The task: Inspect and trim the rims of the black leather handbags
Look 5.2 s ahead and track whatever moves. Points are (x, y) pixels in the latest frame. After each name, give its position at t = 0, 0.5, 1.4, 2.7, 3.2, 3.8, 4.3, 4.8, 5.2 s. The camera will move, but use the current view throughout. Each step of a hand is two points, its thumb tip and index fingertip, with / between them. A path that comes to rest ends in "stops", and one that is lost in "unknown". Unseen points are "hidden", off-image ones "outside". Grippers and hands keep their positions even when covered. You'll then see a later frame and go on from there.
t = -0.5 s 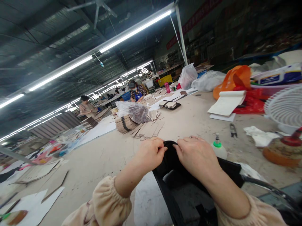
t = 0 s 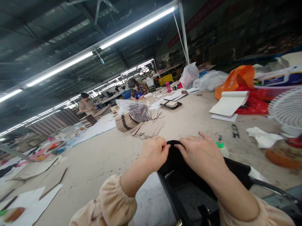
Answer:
black leather handbag: (196, 187) (196, 187) (197, 187) (207, 195) (205, 197) (203, 195) (203, 192) stops
left hand: (169, 145)/(165, 150) (169, 146)/(166, 151) (169, 147)/(165, 151) (167, 154)/(165, 148) (170, 152)/(169, 152) (168, 149)/(168, 152) (168, 148)/(167, 150) stops

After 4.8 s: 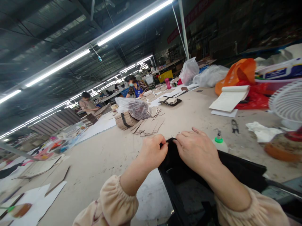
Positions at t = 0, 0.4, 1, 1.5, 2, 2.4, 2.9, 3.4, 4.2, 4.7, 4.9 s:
black leather handbag: (201, 186) (201, 185) (201, 185) (199, 186) (196, 191) (188, 188) (181, 215) (189, 211) (179, 213) (177, 207) (176, 206)
left hand: (166, 144)/(166, 146) (165, 143)/(166, 142) (167, 144)/(171, 144) (166, 143)/(170, 144) (155, 170)/(154, 153) (150, 162)/(154, 163) (146, 172)/(148, 162) (156, 165)/(156, 157) (152, 162)/(154, 155) (152, 160)/(155, 155) (153, 158)/(155, 157)
right hand: (177, 140)/(179, 144) (177, 141)/(178, 143) (175, 141)/(172, 140) (173, 142)/(171, 143) (172, 143)/(172, 144) (169, 141)/(171, 141) (166, 154)/(170, 153) (168, 156)/(174, 158) (155, 160)/(155, 158) (155, 156)/(157, 156) (156, 155)/(157, 153)

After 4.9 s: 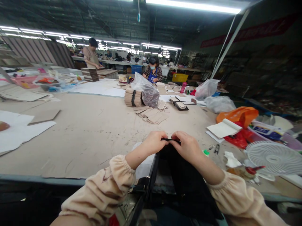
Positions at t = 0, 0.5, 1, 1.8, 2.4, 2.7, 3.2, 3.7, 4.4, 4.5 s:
black leather handbag: (176, 176) (178, 175) (179, 178) (179, 179) (175, 181) (174, 181) (173, 182) (174, 182) (172, 179) (172, 177)
left hand: (168, 142)/(167, 142) (167, 142)/(169, 142) (168, 141)/(169, 142) (173, 140)/(170, 143) (173, 140)/(172, 143) (169, 139)/(166, 142) (169, 138)/(166, 140) (169, 138)/(167, 139) (166, 139)/(160, 138) (166, 139)/(160, 138)
right hand: (172, 141)/(173, 140) (173, 145)/(171, 143) (173, 142)/(176, 145) (179, 144)/(179, 145) (180, 143)/(179, 143) (180, 142)/(178, 143) (175, 141)/(175, 141) (177, 142)/(179, 141) (180, 144)/(181, 144) (179, 144)/(181, 143)

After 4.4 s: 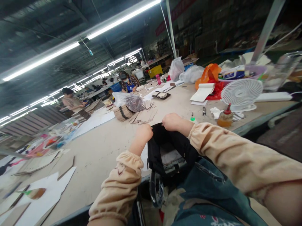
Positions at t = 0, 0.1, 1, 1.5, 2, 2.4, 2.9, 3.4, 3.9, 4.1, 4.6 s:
black leather handbag: (170, 152) (169, 150) (162, 139) (171, 142) (168, 149) (165, 151) (168, 154) (164, 153) (166, 149) (166, 147) (153, 143)

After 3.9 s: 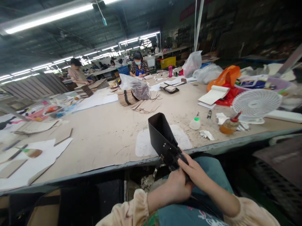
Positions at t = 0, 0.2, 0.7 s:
black leather handbag: (164, 141) (165, 139) (155, 130)
left hand: (195, 184)/(193, 169) (195, 179)/(193, 167) (148, 143)/(151, 147)

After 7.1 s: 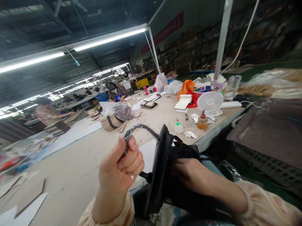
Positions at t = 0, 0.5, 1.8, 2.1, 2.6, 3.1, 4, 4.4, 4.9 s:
black leather handbag: (172, 173) (156, 151) (143, 146) (145, 143) (150, 139) (150, 135) (152, 135) (149, 135) (148, 136)
left hand: (125, 139)/(133, 149) (92, 142)/(119, 151) (134, 147)/(134, 142) (134, 145)/(134, 141) (138, 139)/(139, 139) (140, 135)/(141, 134) stops
right hand: (177, 173)/(172, 173) (195, 154)/(188, 156) (144, 144)/(142, 142) (145, 138)/(144, 138) (151, 133)/(149, 134) (138, 130)/(134, 130) (140, 116)/(143, 120) (136, 129)/(135, 130) (137, 123)/(139, 125)

